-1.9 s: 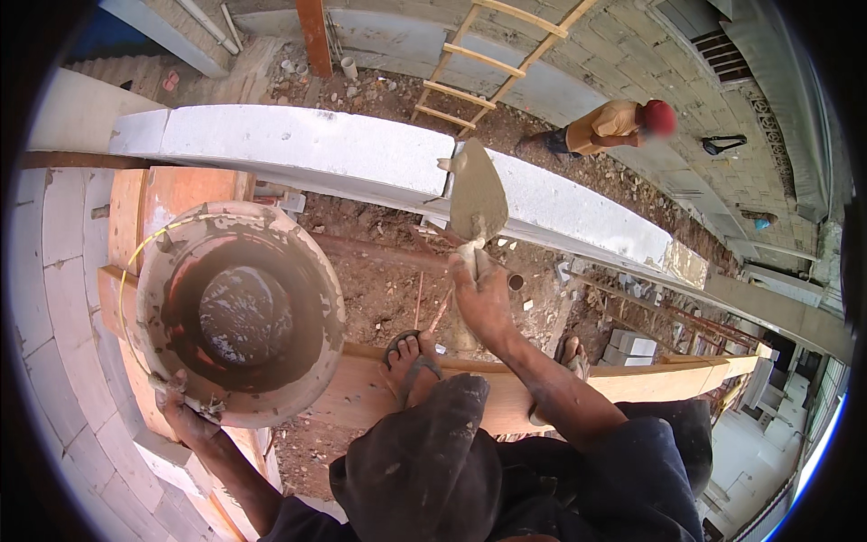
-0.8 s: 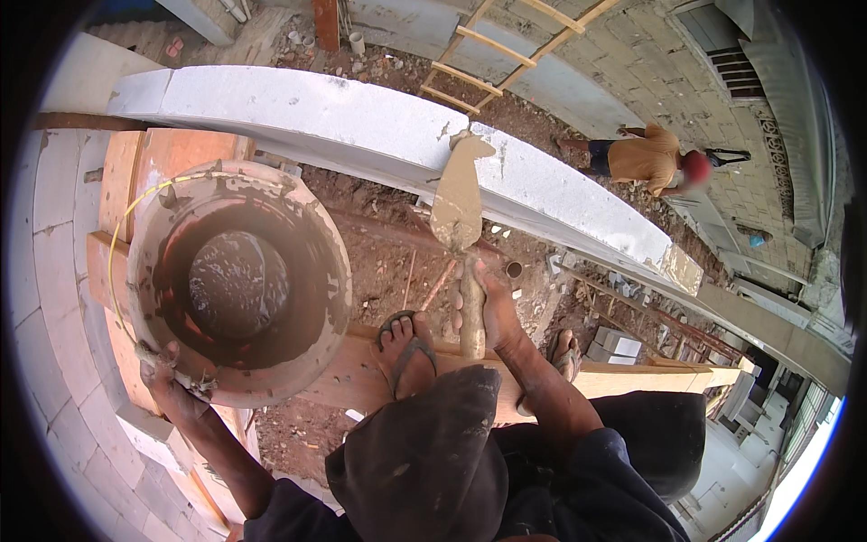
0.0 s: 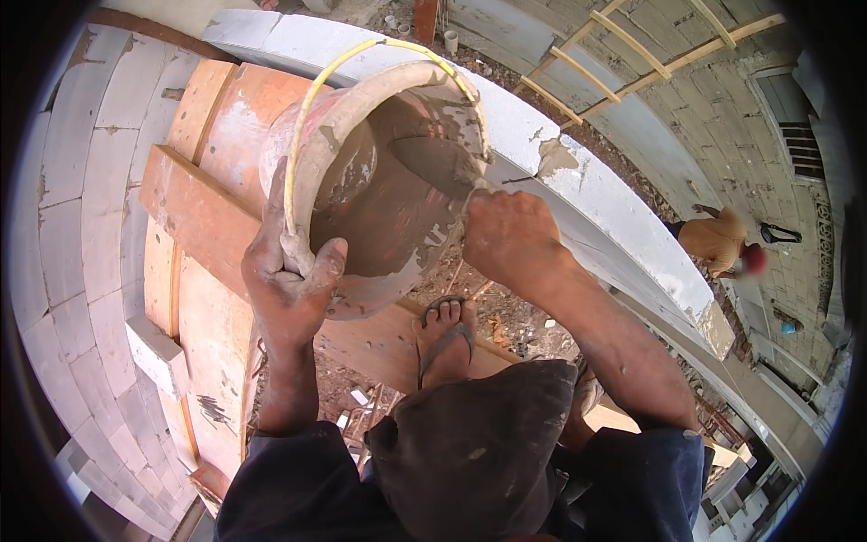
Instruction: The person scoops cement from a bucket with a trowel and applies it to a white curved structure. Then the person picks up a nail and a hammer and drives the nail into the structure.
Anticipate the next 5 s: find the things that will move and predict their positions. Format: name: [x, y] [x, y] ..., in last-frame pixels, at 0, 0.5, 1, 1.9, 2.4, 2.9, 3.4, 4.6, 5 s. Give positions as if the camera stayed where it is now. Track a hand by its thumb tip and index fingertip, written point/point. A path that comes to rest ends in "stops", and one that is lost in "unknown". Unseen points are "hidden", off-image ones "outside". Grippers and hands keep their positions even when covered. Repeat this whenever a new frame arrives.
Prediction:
cement bucket with yellow handle: [373, 187] [374, 170] [343, 183] [322, 194] [336, 196] [327, 198] [375, 259] [135, 243] [104, 214]
pointed trowel with wooden handle: [444, 168] [470, 234] [588, 208] [560, 204] [565, 213] [587, 229] [507, 113] [297, 273] [199, 216]
left hand: [335, 244]/[307, 188] [313, 223]/[297, 197] [279, 220]/[265, 199] [285, 232]/[271, 213] [283, 234]/[269, 216] [276, 229]/[266, 217] [286, 163]/[262, 139] [128, 312]/[121, 275] [89, 300]/[91, 295]
right hand: [470, 240]/[487, 229] [522, 289]/[512, 261] [582, 281]/[591, 267] [536, 248]/[532, 253] [559, 248]/[544, 257] [589, 258]/[575, 274] [556, 160]/[574, 144] [376, 334]/[410, 281] [203, 298]/[273, 248]

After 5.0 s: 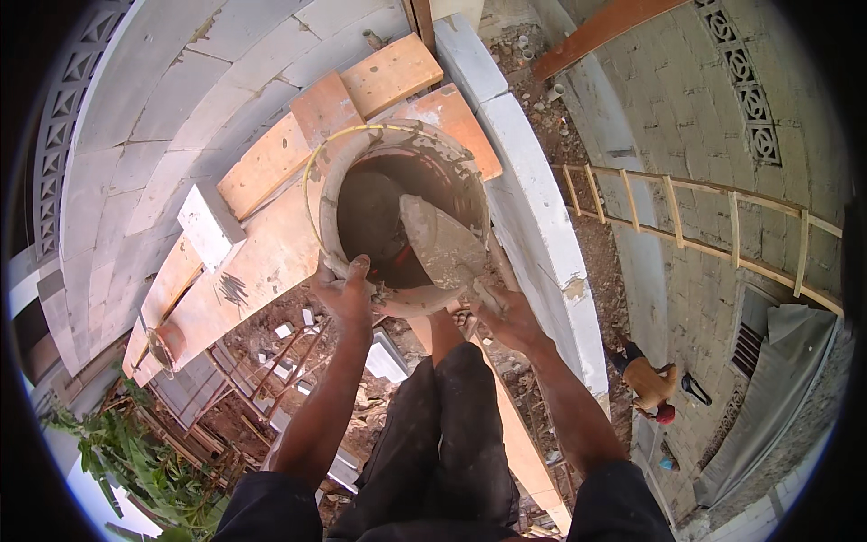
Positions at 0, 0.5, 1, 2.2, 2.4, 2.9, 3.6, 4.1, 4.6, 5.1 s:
cement bucket with yellow handle: [404, 217] [321, 169] [349, 147] [359, 132] [360, 134] [370, 115] [379, 124] [396, 123] [352, 117] [321, 146]
pointed trowel with wooden handle: [452, 252] [529, 133] [519, 131] [490, 137] [490, 131] [515, 168] [416, 161] [399, 191] [483, 63] [497, 15]
left hand: [365, 258]/[351, 246] [276, 209]/[271, 202] [298, 183]/[290, 178] [317, 155]/[307, 153] [318, 160]/[305, 153] [337, 138]/[328, 125] [346, 162]/[345, 125] [348, 168]/[350, 139] [306, 158]/[304, 156] [247, 173]/[243, 163]
right hand: [472, 309]/[482, 290] [528, 169]/[537, 172] [501, 164]/[511, 168] [482, 154]/[469, 163] [485, 144]/[468, 153] [500, 207]/[506, 198] [404, 189]/[416, 180] [412, 228]/[418, 219] [500, 103]/[500, 110] [528, 34]/[525, 23]

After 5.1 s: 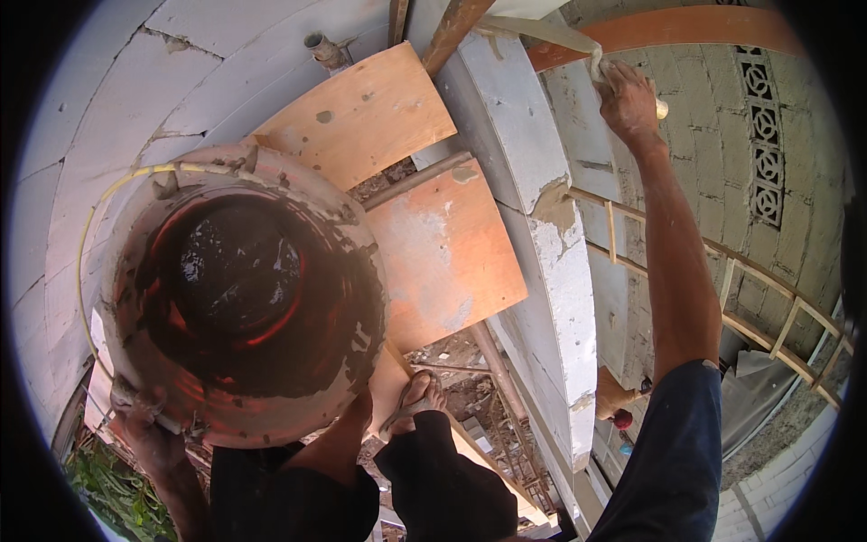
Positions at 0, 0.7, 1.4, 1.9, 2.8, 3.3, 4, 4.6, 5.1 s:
cement bucket with yellow handle: [244, 295] [234, 292] [229, 291] [238, 279] [239, 271] [234, 273] [232, 275] [246, 274] [257, 274]
pointed trowel with wooden handle: [555, 37] [563, 17] [552, 32] [556, 142] [448, 310] [577, 131] [530, 44] [579, 69] [389, 270]
left hand: [149, 399]/[135, 367] [134, 380]/[111, 329] [124, 369]/[106, 327] [129, 332]/[126, 293] [116, 287]/[122, 255] [117, 302]/[114, 269] [113, 317]/[109, 289] [117, 299]/[121, 261] [124, 262]/[138, 235]
right hand: [602, 85]/[601, 65] [599, 51]/[599, 30] [588, 64]/[587, 44] [567, 216]/[547, 229] [499, 323]/[498, 318] [608, 136]/[623, 124] [559, 41]/[577, 32] [610, 81]/[632, 88] [461, 271]/[460, 258]

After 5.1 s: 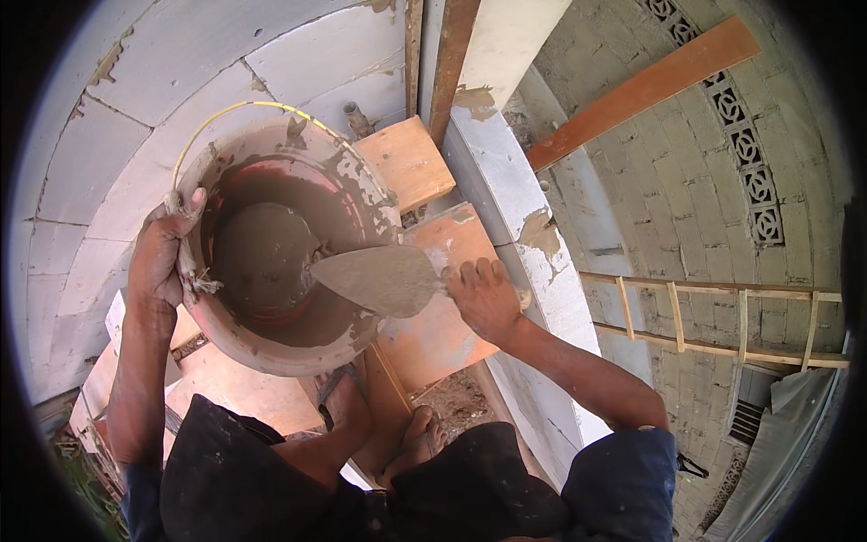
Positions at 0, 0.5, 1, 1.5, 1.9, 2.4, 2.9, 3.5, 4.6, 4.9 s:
cement bucket with yellow handle: [289, 247] [259, 261] [244, 272] [255, 272] [253, 277] [248, 285] [262, 273] [266, 284] [160, 302] [160, 302]
pointed trowel with wooden handle: [396, 280] [572, 176] [480, 127] [513, 152] [535, 111] [521, 108] [542, 131] [152, 288] stops
left hand: [197, 191]/[208, 189] [169, 243]/[180, 235] [159, 270]/[165, 261] [165, 266]/[174, 260] [154, 271]/[160, 262] [147, 278]/[157, 270] [158, 261]/[164, 252] [197, 319]/[200, 307] [280, 430]/[270, 415] [283, 538]/[311, 525]
right hand: [459, 292]/[457, 279] [550, 206]/[547, 214] [476, 114]/[462, 122] [500, 182]/[502, 193] [577, 122]/[583, 106] [563, 117]/[570, 102] [590, 151]/[599, 139] [416, 236]/[412, 202] [518, 248]/[505, 280] [551, 415]/[527, 433]

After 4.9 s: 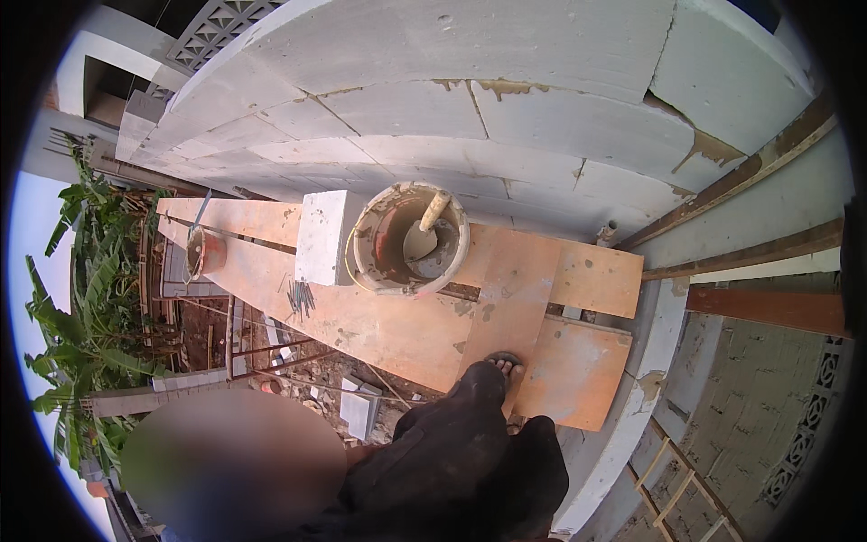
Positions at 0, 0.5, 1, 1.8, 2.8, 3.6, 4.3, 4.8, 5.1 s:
small bunch of steel nails: hidden hidden hidden hidden [323, 283] [312, 264] [312, 286] [283, 277] [280, 301]
left hand: [396, 446]/[408, 448] [363, 496]/[363, 507] [339, 520]/[347, 516] [352, 466]/[371, 471] [304, 351]/[318, 355] [279, 344]/[299, 350] [276, 344]/[296, 350] [293, 344]/[311, 352] [280, 333]/[299, 339]
right hand: [575, 486]/[553, 486] outside outside [567, 383]/[574, 406] [326, 271]/[331, 269] [313, 264]/[313, 262] [310, 285]/[311, 286] [288, 269]/[293, 267] [283, 295]/[292, 293]

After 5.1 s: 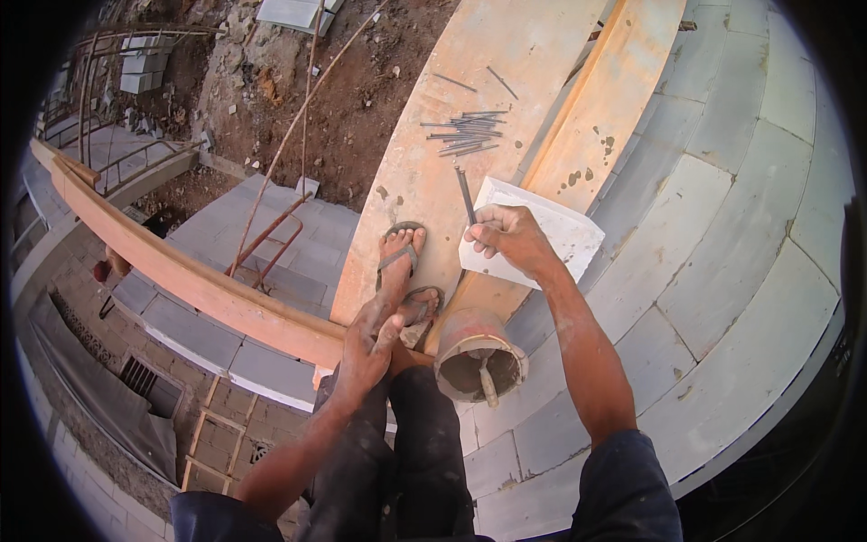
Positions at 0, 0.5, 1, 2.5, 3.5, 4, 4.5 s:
small bunch of steel nails: [466, 196] [419, 298] [432, 263] [146, 11] hidden hidden hidden
long steel nail: [455, 83] [454, 80] [504, 81] hidden hidden hidden hidden
left hand: [401, 318]/[389, 293] [417, 277]/[422, 277] [447, 257]/[450, 257] outside/[163, 52] unknown
right hand: [473, 229]/[472, 231] [467, 98]/[469, 97] [520, 99]/[524, 97] [620, 340]/[609, 337] [769, 270]/[749, 269] [782, 101]/[732, 89] [829, 189]/[808, 175]

